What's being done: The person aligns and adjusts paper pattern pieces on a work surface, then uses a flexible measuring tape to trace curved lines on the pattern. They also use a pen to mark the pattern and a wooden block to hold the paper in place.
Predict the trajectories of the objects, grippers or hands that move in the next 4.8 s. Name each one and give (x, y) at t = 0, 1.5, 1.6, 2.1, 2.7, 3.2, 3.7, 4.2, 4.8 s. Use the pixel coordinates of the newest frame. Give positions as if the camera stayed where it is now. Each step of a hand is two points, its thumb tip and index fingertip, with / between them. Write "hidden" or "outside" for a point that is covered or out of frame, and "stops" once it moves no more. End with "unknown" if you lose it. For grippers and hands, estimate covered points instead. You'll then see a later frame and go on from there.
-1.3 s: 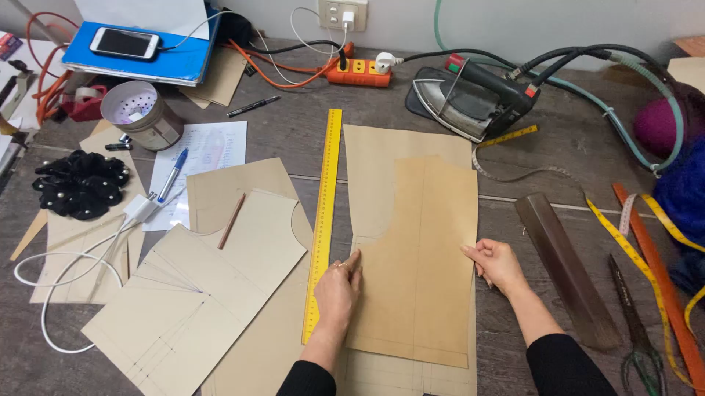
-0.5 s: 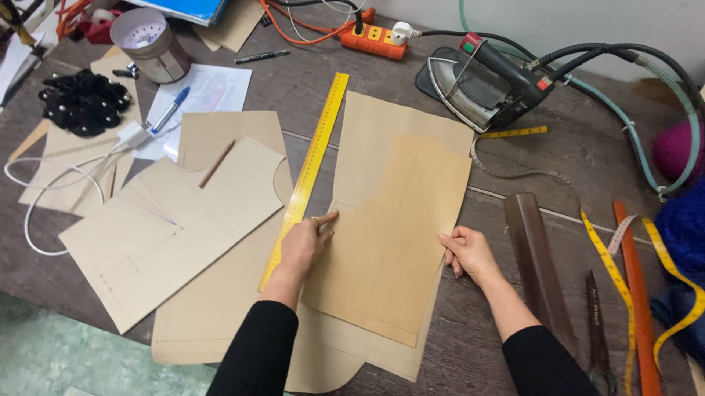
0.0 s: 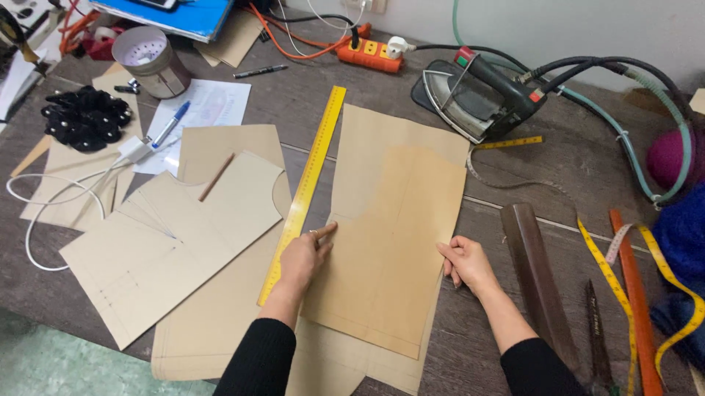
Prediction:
left hand: (329, 247)/(335, 227) (379, 304)/(369, 266) (379, 304)/(368, 266) (380, 301)/(370, 262) stops

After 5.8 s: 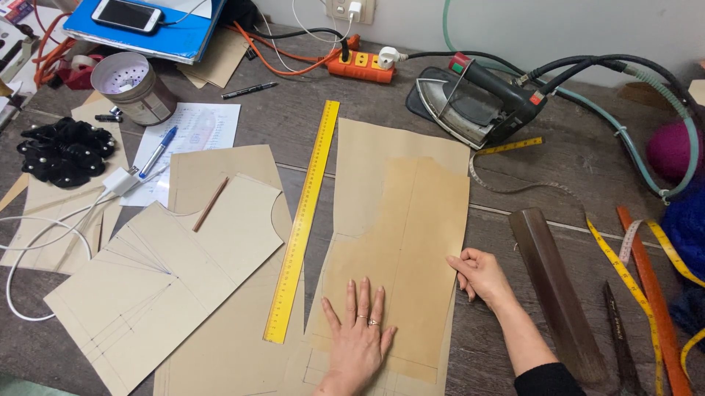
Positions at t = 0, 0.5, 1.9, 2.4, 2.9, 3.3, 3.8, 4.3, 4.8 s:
left hand: (395, 328)/(381, 287) (395, 328)/(381, 287) (392, 329)/(382, 288) (383, 329)/(379, 289) stops

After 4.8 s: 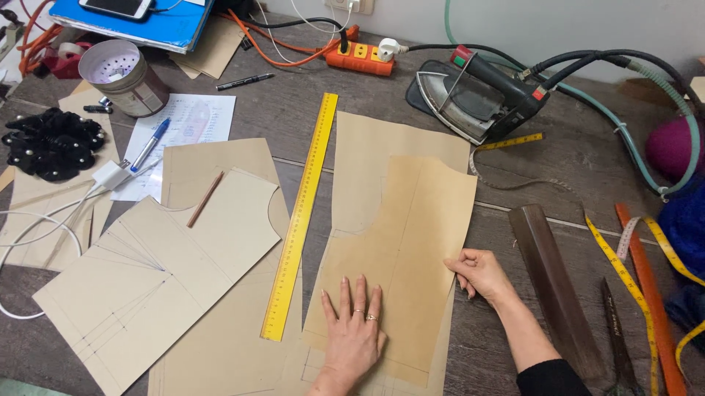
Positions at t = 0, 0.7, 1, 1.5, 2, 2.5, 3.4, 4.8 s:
left hand: (381, 331)/(378, 288) (396, 328)/(385, 281) stops
right hand: (445, 261)/(460, 273) (451, 259)/(455, 242) (449, 263)/(447, 257) (449, 260)/(460, 236) (455, 252)/(462, 262) (455, 253)/(463, 267) stops

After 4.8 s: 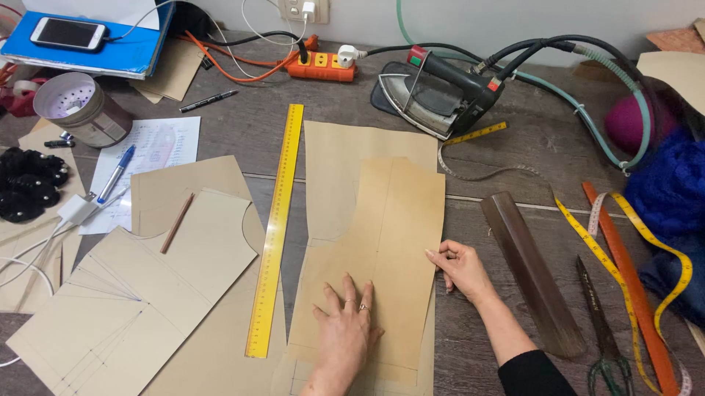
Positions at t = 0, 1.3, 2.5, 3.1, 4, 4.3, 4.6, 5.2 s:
tan paper bodice pattern piece: (374, 271) (356, 269) (128, 278) (108, 263) stops
brown wooden pencil: (177, 223) (177, 223) (177, 223) (177, 223) (177, 223) (181, 212) (221, 196) (239, 208)
left hand: (382, 330)/(368, 283) (292, 333)/(297, 304) (113, 359)/(117, 354) (122, 350)/(48, 367) (187, 248)/(142, 236) (177, 243)/(167, 239) (223, 213)/(215, 212) (208, 121)/(206, 95)
right hand: (427, 253)/(440, 263) (440, 241)/(433, 255) (436, 246)/(431, 251) (435, 244)/(431, 256) (435, 245)/(430, 257) (436, 246)/(430, 257) (435, 247)/(431, 257) (439, 253)/(434, 261)

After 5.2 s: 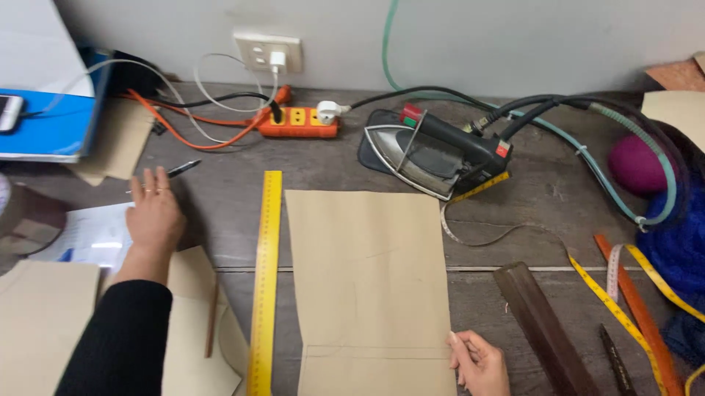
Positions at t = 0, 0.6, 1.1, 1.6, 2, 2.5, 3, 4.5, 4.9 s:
yellow straight ruler: (264, 303) (264, 303) (264, 303) (264, 303) (264, 303) (264, 328) (267, 348) (267, 348) (269, 329)
black pen: (176, 172) (206, 206) outside outside outside (443, 395) (443, 395) (443, 395) (473, 370)
left hand: (164, 201)/(159, 169) (210, 223)/(204, 212) outside outside outside outside/(253, 392) outside outside outside
right hand: (454, 338)/(448, 348) (455, 343)/(452, 350) outside outside outside outside/(425, 395) outside outside (461, 388)/(459, 365)

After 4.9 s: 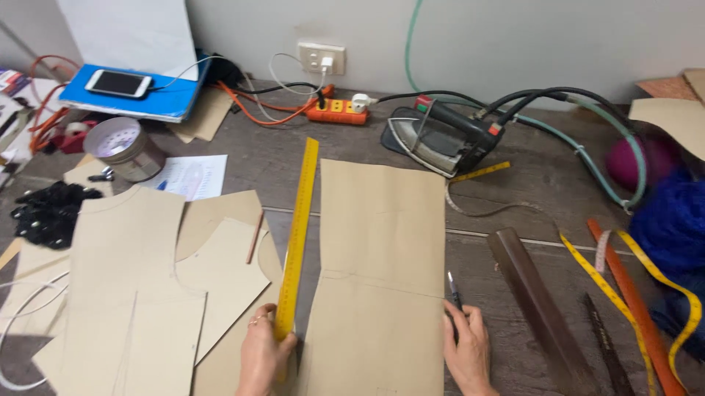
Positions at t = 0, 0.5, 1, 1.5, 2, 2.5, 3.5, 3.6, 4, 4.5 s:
yellow straight ruler: (295, 253) (311, 243) (311, 243) (311, 243) (311, 243) (311, 243) (311, 243) (311, 243) (310, 231) (256, 234)
black pen: (456, 303) (475, 291) (471, 291) stops
brown wooden pencil: (256, 238) (256, 238) (256, 238) (256, 238) (240, 236) (240, 232) (221, 237) stops
cream bodice pattern with dart lines: (226, 280) (226, 280) (226, 280) (209, 269) (197, 256) (190, 250) (202, 272) stops
large beige paper pattern with angled edge: (229, 358) (229, 358) (229, 358) (229, 358) (260, 307) (250, 306) (351, 316) (351, 310) (408, 275) (329, 282)
left hand: (292, 337)/(275, 309) (286, 288)/(289, 271) (253, 294)/(259, 257) (239, 288)/(244, 255) (226, 296)/(235, 254) (226, 286)/(233, 253) (277, 351)/(262, 320) (268, 344)/(264, 320) (321, 323)/(321, 295) (249, 306)/(256, 294)
right hand: (446, 321)/(446, 302) (470, 308)/(464, 291) (468, 307)/(464, 290) (311, 325)/(305, 313) (277, 327)/(278, 328) (263, 345)/(269, 345) (425, 326)/(424, 320) (435, 325)/(432, 317) (502, 319)/(502, 309) (399, 338)/(402, 329)

